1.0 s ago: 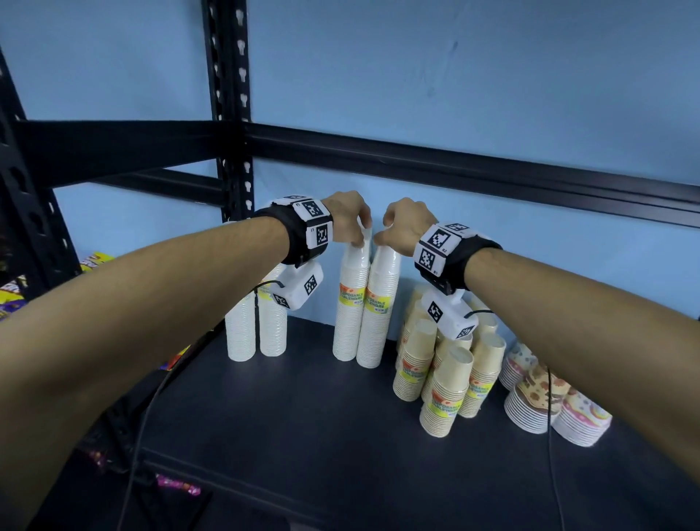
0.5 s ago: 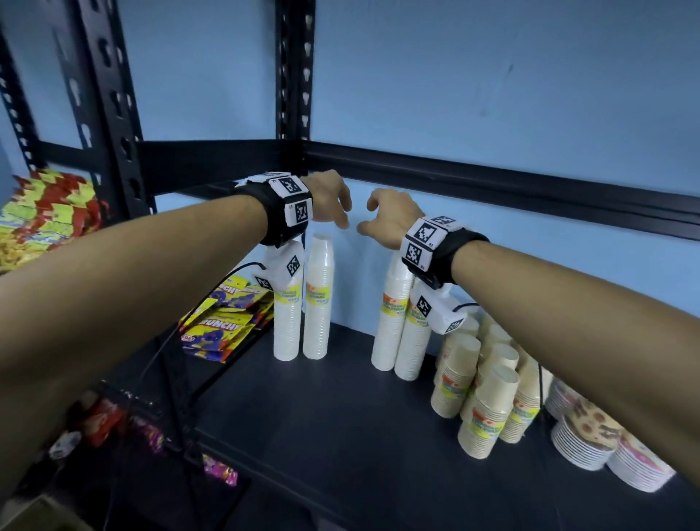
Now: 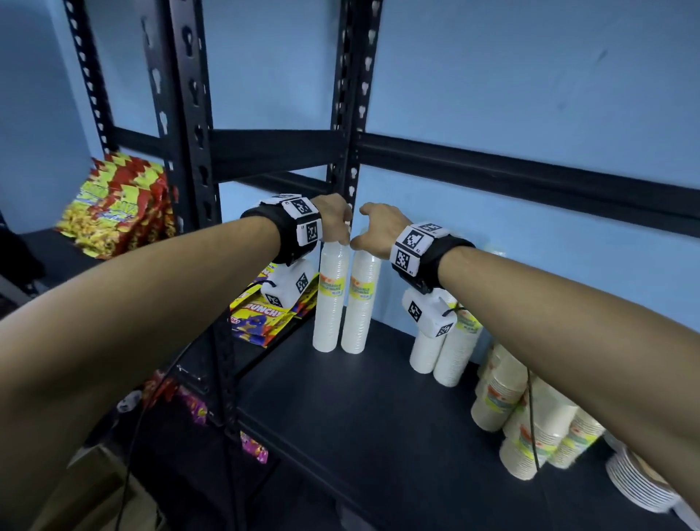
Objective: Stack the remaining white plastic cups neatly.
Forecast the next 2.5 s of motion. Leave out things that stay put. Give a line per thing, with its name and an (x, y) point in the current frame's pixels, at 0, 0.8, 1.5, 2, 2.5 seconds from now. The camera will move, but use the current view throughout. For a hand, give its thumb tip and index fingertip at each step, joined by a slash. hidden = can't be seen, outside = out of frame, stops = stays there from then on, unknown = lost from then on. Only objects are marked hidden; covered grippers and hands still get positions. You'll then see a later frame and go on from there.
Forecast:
sleeve of white plastic cups: (330, 296) (345, 304) (423, 329) (435, 335) (438, 336)
sleeve of white plastic cups: (361, 298) (373, 307) (455, 337) (467, 346) (468, 348)
left hand: (346, 241)/(346, 225) (357, 249)/(366, 223) (439, 263)/(450, 247) (450, 276)/(463, 259) (457, 271)/(464, 247)
right hand: (354, 242)/(363, 216) (385, 251)/(380, 232) (468, 270)/(470, 254) (477, 284)/(477, 265) (476, 272)/(484, 260)

